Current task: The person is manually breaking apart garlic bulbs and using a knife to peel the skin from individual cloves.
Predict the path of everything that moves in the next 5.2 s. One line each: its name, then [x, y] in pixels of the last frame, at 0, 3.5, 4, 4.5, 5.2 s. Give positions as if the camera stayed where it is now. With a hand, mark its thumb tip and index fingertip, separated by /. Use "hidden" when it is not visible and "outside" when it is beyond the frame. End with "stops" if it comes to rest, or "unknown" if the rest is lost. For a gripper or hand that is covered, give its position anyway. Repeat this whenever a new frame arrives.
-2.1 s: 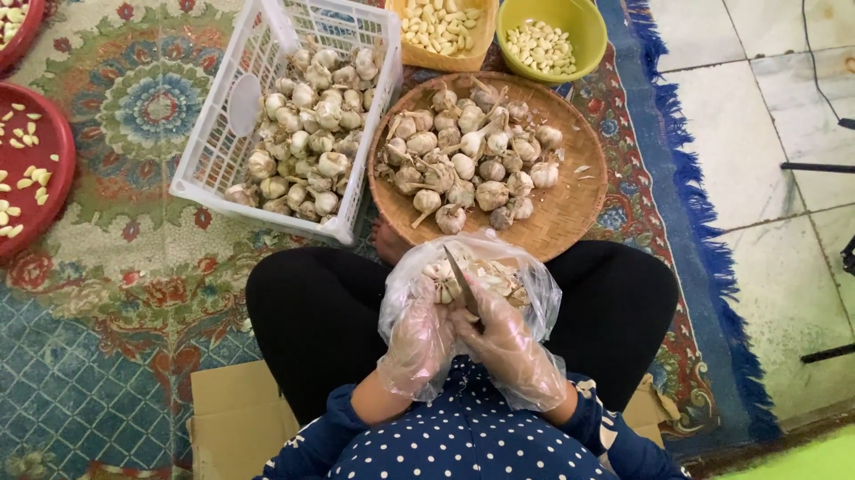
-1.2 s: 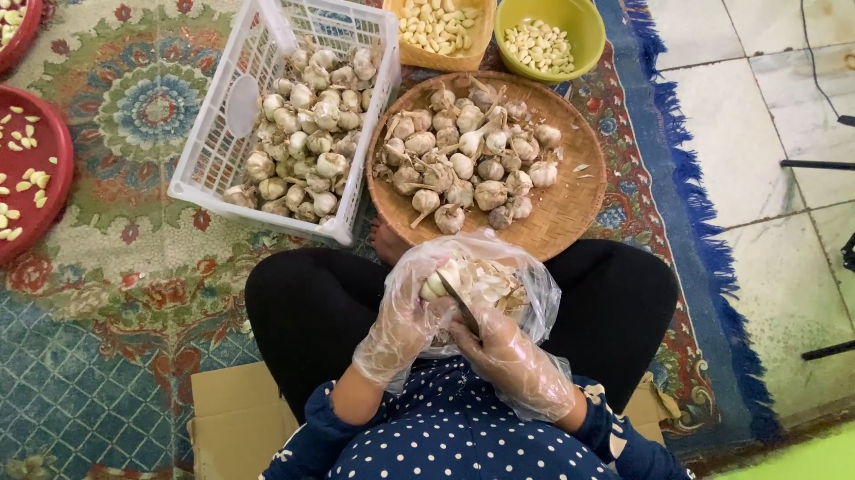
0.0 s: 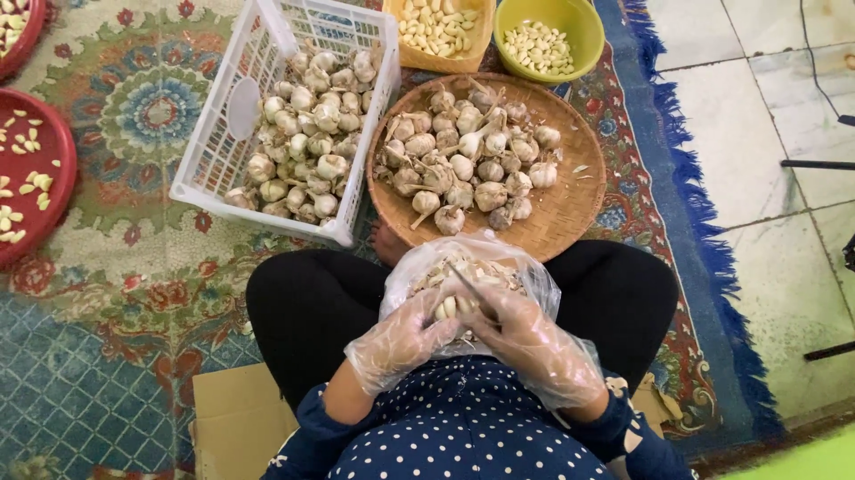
small kitchen knife: [478, 297] [543, 220] [506, 240] [501, 244] [584, 214]
garlic bulb: [452, 301] [477, 243] [485, 248] [477, 263] [474, 205]
left hand: [459, 325]/[467, 300] [495, 254]/[491, 240] [502, 268]/[489, 228] [442, 254]/[466, 247] [492, 225]/[485, 200]
right hand: [462, 314]/[460, 297] [540, 235]/[526, 239] [511, 269]/[501, 219] [505, 265]/[489, 233] [569, 213]/[561, 220]

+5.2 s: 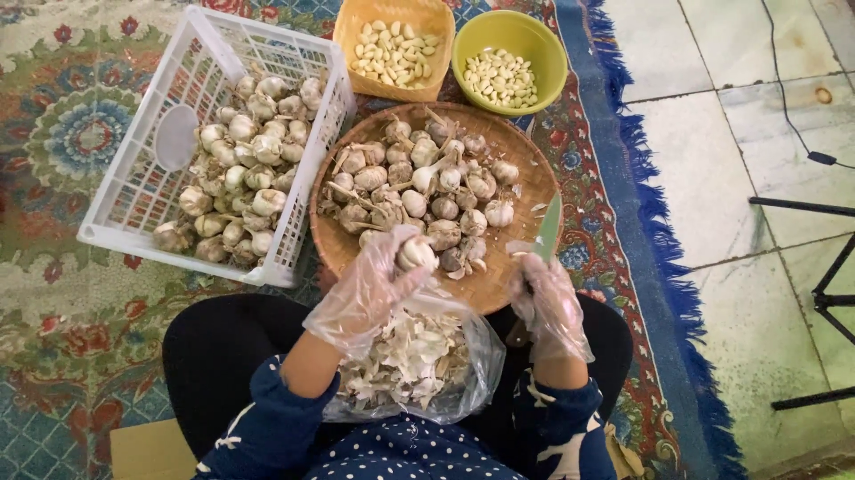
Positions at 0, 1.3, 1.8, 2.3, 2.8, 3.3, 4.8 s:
small kitchen knife: [541, 259] [457, 287] [502, 270] [525, 262] [537, 262] [447, 337] [409, 358]
garlic bulb: [415, 255] [432, 281] [444, 291] [422, 246] stops
garlic clove: hidden hidden hidden hidden hidden [424, 372] [377, 362]
left hand: [433, 279]/[429, 248] [445, 308]/[440, 268] [459, 309]/[463, 281] [425, 249]/[429, 238] [343, 224]/[355, 208] [416, 382]/[420, 352] [380, 382]/[364, 358]
right hand: [525, 257]/[517, 263] [462, 318]/[459, 265] [482, 294]/[487, 290] [527, 255]/[510, 243] [531, 257]/[514, 241] [445, 362]/[433, 362] [415, 394]/[408, 403]

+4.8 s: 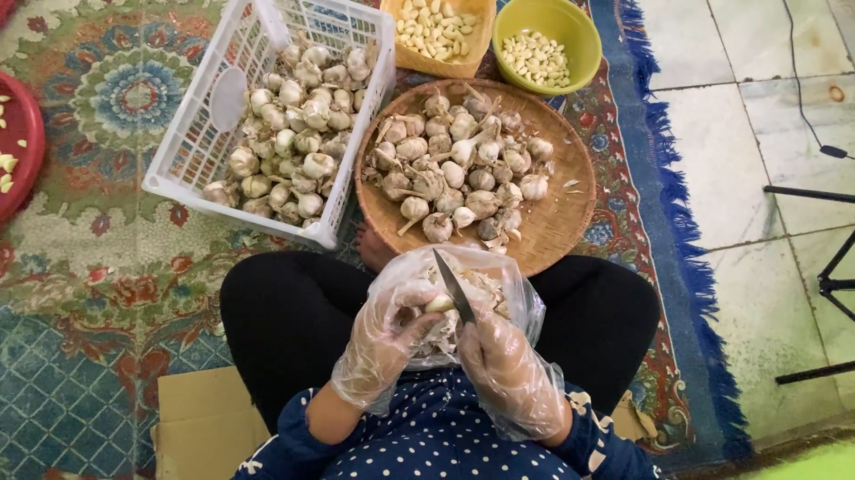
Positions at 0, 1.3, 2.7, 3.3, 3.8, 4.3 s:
small kitchen knife: [464, 307] [478, 295] [493, 280] [463, 308] [450, 299] [450, 297]
left hand: [442, 323]/[429, 300] [442, 318]/[448, 297] [431, 327]/[444, 297] [436, 309]/[441, 287] [437, 303]/[446, 286] [437, 302]/[455, 284]
right hand: [469, 338]/[462, 347] [478, 319]/[465, 315] [492, 309]/[495, 314] [488, 322]/[470, 290] [478, 313]/[468, 298] [463, 327]/[454, 303]

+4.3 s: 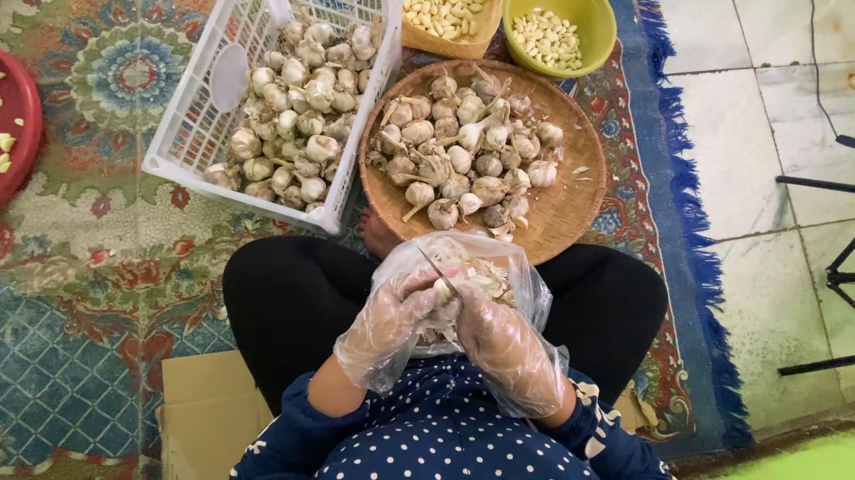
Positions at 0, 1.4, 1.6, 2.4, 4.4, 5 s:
small kitchen knife: [452, 288] [456, 297] [450, 290] [447, 289] [459, 285] [489, 282]
left hand: [439, 293]/[457, 274] [440, 302]/[447, 273] [439, 300]/[447, 274] [441, 295]/[446, 274] [452, 308]/[447, 285] [442, 299]/[439, 264]
right hand: [465, 318]/[456, 293] [468, 326]/[454, 289] [483, 299]/[471, 282] [466, 325]/[454, 293] [459, 314]/[453, 301] [490, 297]/[474, 288]

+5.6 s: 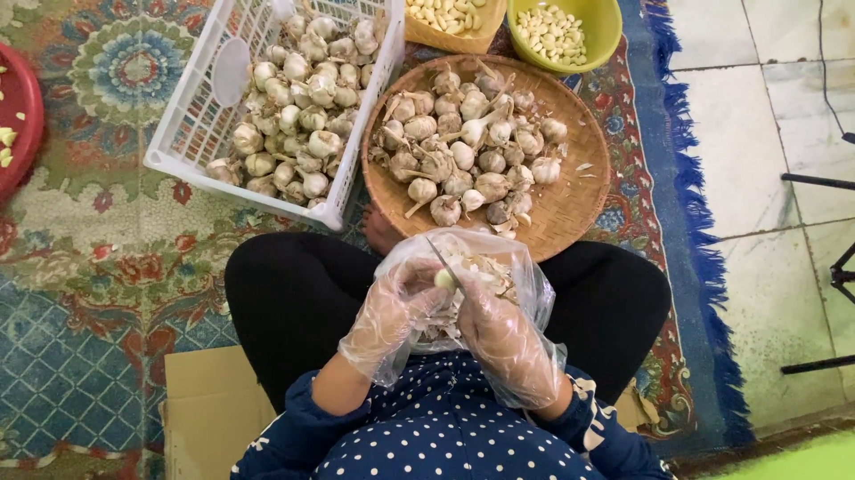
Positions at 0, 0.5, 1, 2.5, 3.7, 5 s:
small kitchen knife: [458, 283] [492, 261] [457, 284] [454, 276] [455, 278] [460, 273]
right hand: [486, 290]/[474, 272] [490, 287]/[480, 246] [476, 303]/[457, 278] [454, 297]/[452, 267] [453, 298]/[451, 267] [450, 295]/[453, 277]

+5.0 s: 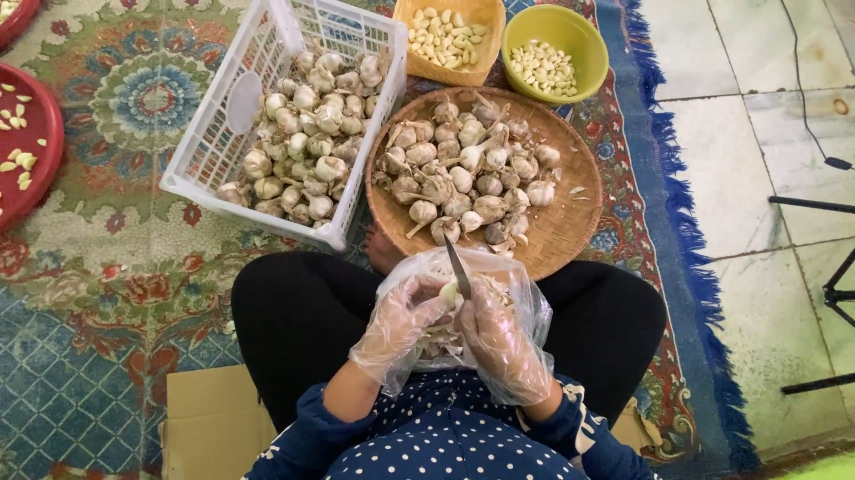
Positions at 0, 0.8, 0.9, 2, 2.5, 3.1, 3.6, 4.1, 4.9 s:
small kitchen knife: [464, 287] [463, 284] [463, 284] [469, 284] [478, 277] [478, 285] [466, 295] [458, 300] [468, 285]
left hand: [452, 298]/[449, 284] [454, 302]/[452, 287] [458, 302]/[455, 288] [451, 300]/[446, 285] [447, 294]/[453, 279] [433, 290]/[434, 277] [432, 294]/[434, 274] [434, 293]/[435, 279] [443, 290]/[438, 280]
right hand: [453, 308]/[457, 291] [451, 302]/[458, 291] [452, 309]/[459, 298] [475, 302]/[456, 302] [480, 291]/[465, 306] [478, 306]/[472, 311] [469, 315]/[471, 275] [463, 323]/[459, 283] [470, 315]/[461, 272]

